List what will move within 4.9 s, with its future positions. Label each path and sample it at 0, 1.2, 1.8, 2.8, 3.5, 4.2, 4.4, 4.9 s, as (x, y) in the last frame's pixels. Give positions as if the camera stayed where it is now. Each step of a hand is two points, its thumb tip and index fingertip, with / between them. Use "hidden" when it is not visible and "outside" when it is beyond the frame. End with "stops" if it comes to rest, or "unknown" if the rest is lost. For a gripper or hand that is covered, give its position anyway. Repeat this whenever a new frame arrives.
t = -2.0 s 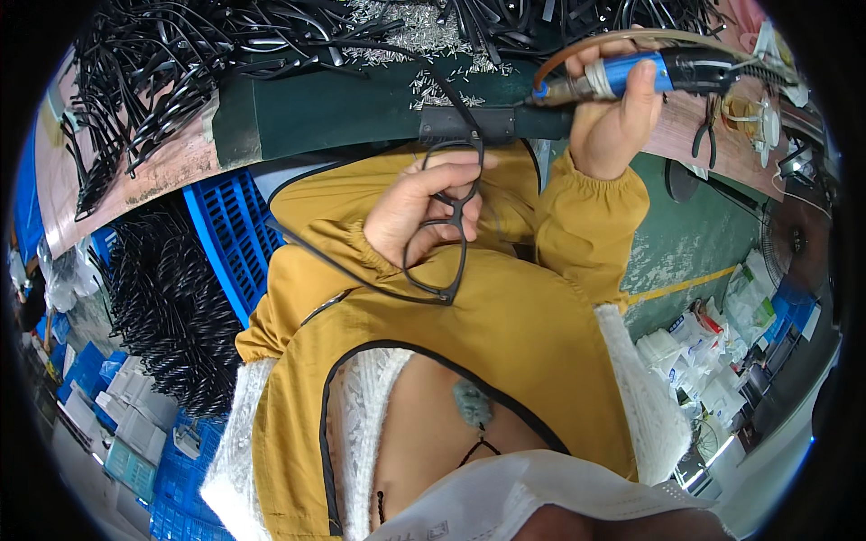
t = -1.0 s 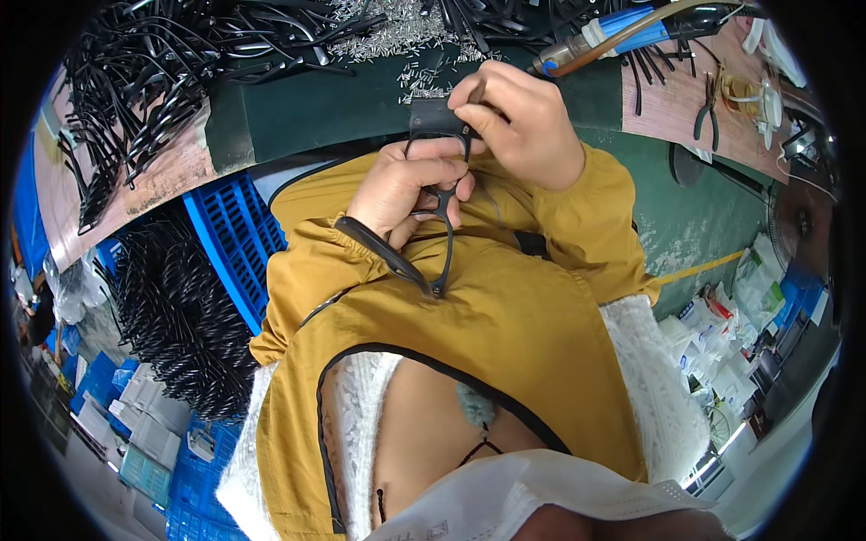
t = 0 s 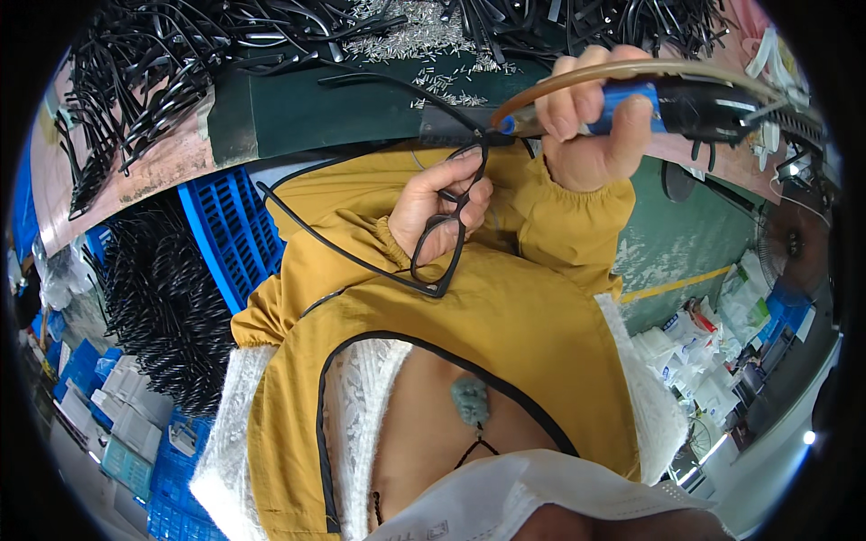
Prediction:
blue and black electric screwdriver: (633, 107) (619, 74) (611, 55) (634, 73) (599, 63) (583, 46) (650, 71) (660, 64)
black eyeglass frame: (457, 211) (425, 205) (418, 203) (431, 203) (420, 203) (416, 200) (205, 242) hidden
left hand: (468, 148)/(487, 155) (456, 182)/(470, 168) (449, 180)/(457, 170) (459, 177)/(471, 169) (444, 182)/(462, 171) (444, 179)/(456, 167) (213, 204)/(203, 197) (164, 124)/(139, 99)
right hand: (636, 109)/(621, 60) (650, 43)/(613, 2) (590, 9)/(582, 13) (623, 47)/(613, 40) (578, 20)/(572, 4) (559, 39)/(556, 41) (661, 41)/(654, 43) (655, 47)/(647, 29)

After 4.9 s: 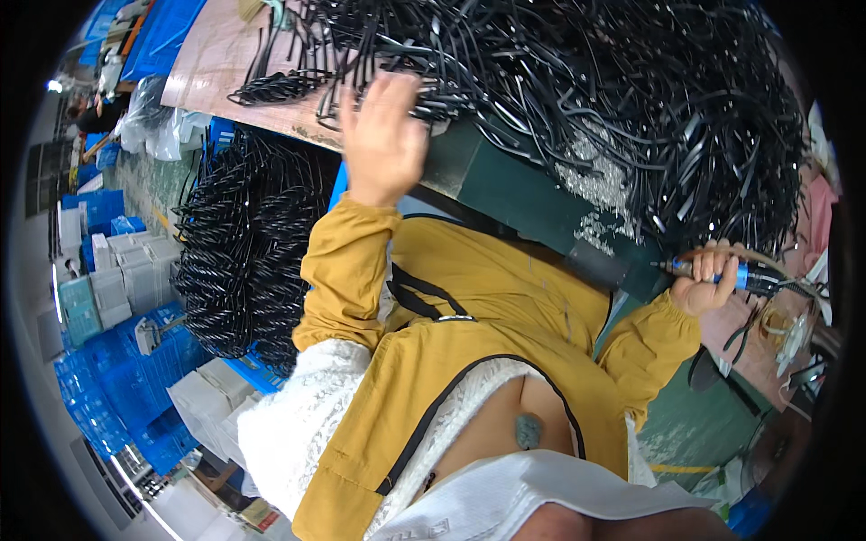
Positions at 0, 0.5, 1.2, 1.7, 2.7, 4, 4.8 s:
black eyeglass frame: hidden hidden hidden hidden (556, 252) (505, 217) (556, 307)
black eyeglass temple arm: hidden hidden hidden hidden (655, 305) (576, 293) (626, 244)
left hand: (399, 113)/(396, 77) (249, 14)/(265, 29) outside outside (567, 235)/(570, 221) (503, 176)/(540, 197) (581, 288)/(597, 292)
right hand: (735, 257)/(736, 242) (737, 253)/(737, 238) (719, 200)/(736, 194) (738, 190)/(738, 186) (625, 275)/(621, 265) (605, 140)/(609, 132) (608, 256)/(612, 248)

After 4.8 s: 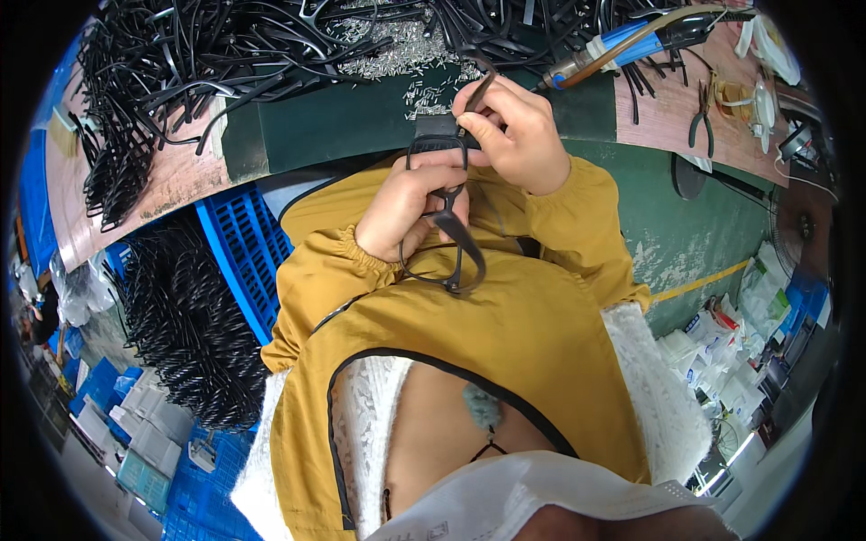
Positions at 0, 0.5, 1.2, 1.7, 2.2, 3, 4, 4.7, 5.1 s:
blue and black electric screwdriver: (631, 42) (631, 42) (599, 50) (586, 98) (620, 61) (579, 59) (555, 52) (622, 47) (622, 47)
black eyeglass frame: (444, 206) (446, 159) (451, 199) (459, 205) (434, 193) (438, 201) (429, 204) (180, 151) (180, 151)
black eyeglass temple arm: (478, 92) (436, 30) (391, 83) (408, 99) (379, 86) (530, 187) (517, 186) hidden hidden
left hand: (456, 170)/(484, 162) (444, 109)/(449, 76) (452, 160)/(473, 156) (467, 161)/(488, 161) (425, 135)/(466, 134) (447, 190)/(463, 165) (444, 186)/(462, 170) (255, 8)/outside outside
right hand: (465, 117)/(464, 106) (672, 82)/(660, 54) (640, 30)/(596, 3) (608, 104)/(572, 62) (654, 44)/(613, 17) (606, 31)/outside (572, 24)/(540, 22) (585, 45)/(588, 25) (629, 55)/(637, 51)

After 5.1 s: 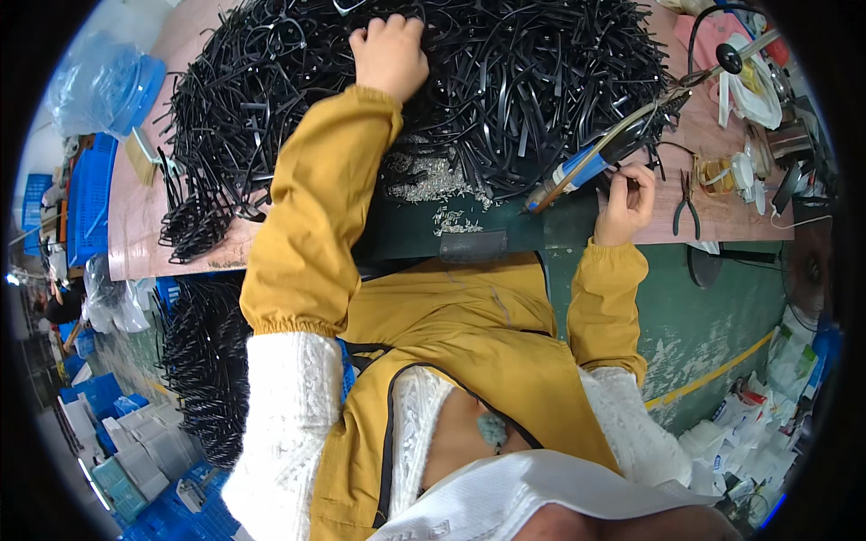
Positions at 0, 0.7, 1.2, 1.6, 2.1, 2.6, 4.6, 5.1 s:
black eyeglass frame: hidden hidden (372, 77) (373, 173) (427, 281) (382, 250) (453, 300) (442, 293)
black eyeglass temple arm: (620, 172) (615, 192) (643, 218) (553, 262) (513, 210) (480, 250) (476, 218) (458, 207)
left hand: (414, 46)/(408, 25) outside (382, 83)/(371, 59) (361, 135)/(394, 131) (456, 286)/(423, 248) (393, 239)/(391, 219) (462, 277)/(491, 272) (448, 262)/(472, 245)
right hand: (613, 166)/(618, 160) (636, 170)/(633, 153) (635, 197)/(624, 180) (528, 245)/(511, 232) (476, 219)/(480, 211) (456, 234)/(441, 207) (470, 225)/(471, 219) (525, 229)/(521, 221)

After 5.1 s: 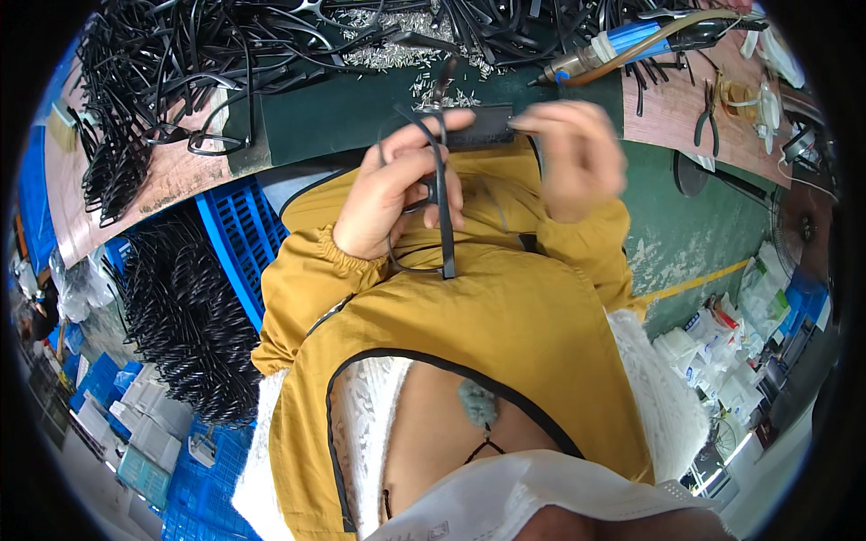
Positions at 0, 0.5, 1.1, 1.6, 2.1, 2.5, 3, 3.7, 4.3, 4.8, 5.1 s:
blue and black electric screwdriver: (636, 41) (606, 39) (601, 104) (579, 100) (597, 42) (584, 55) (595, 63) (603, 61) stops
black eyeglass frame: (428, 192) (409, 176) (466, 209) (461, 208) (411, 165) (430, 177) (428, 202) (416, 162) (422, 175) (420, 171) (412, 161)
black eyeglass temple arm: (445, 74) (323, 77) (398, 99) (389, 107) (323, 46) (466, 183) (485, 205) (574, 141) (566, 142) (560, 156) (557, 148)
left hand: (435, 149)/(465, 126) (398, 137)/(433, 129) (476, 162)/(485, 162) (467, 157)/(488, 159) (379, 140)/(442, 112) (461, 157)/(457, 139) (458, 181)/(463, 156) (444, 165)/(440, 133) (451, 175)/(439, 148) (447, 173)/(433, 149) (440, 168)/(431, 143)
right hand: (549, 106)/(543, 94) (650, 13)/outside (639, 121)/(595, 69) (626, 115)/(559, 76) (648, 18)/(617, 4) (633, 29)/outside (612, 57)/(576, 33) (521, 129)/(518, 117) (513, 130)/(513, 119) (511, 141)/(510, 129) (512, 140)/(511, 128)

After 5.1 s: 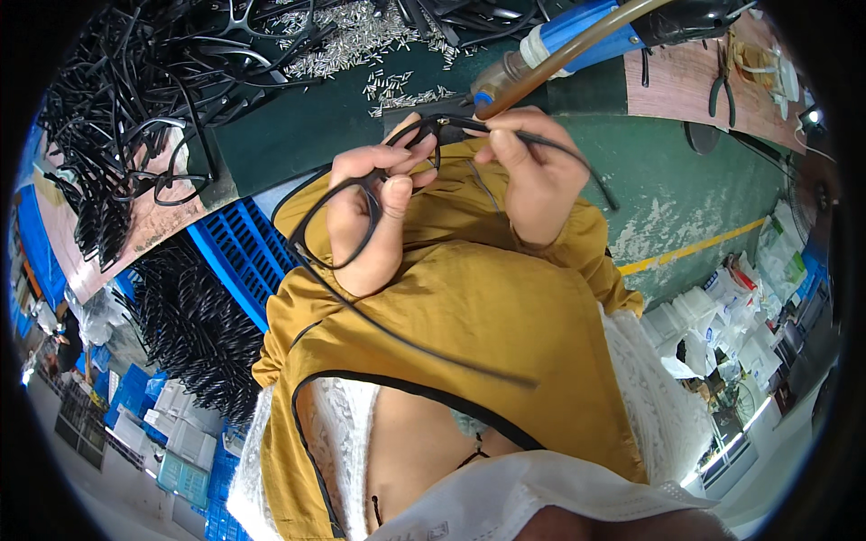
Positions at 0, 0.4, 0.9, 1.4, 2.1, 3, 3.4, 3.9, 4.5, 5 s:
blue and black electric screwdriver: (593, 34) (593, 34) (593, 34) (593, 34) (593, 34) (593, 34) (593, 34) (593, 34) (593, 34) (590, 2)
black eyeglass frame: (375, 177) (381, 180) (375, 177) (402, 206) (382, 182) (386, 182) (384, 188) (399, 197) (378, 178) (421, 220)
black eyeglass temple arm: (544, 141) (546, 138) (552, 131) (546, 134) (549, 127) (558, 109) (551, 120) (551, 109) (544, 154) (519, 160)
left hand: (406, 182)/(395, 152) (415, 185)/(408, 154) (402, 175)/(396, 151) (443, 195)/(422, 167) (405, 178)/(397, 156) (419, 181)/(404, 152) (437, 203)/(398, 170) (453, 208)/(408, 178) (415, 182)/(388, 142) (439, 189)/(448, 172)
right hand: (489, 136)/(486, 122) (497, 130)/(492, 118) (502, 123)/(497, 112) (493, 116)/(491, 109) (500, 115)/(500, 102) (494, 104)/(492, 98) (476, 116)/(479, 106) (470, 104)/(476, 97) (486, 137)/(481, 133) outside

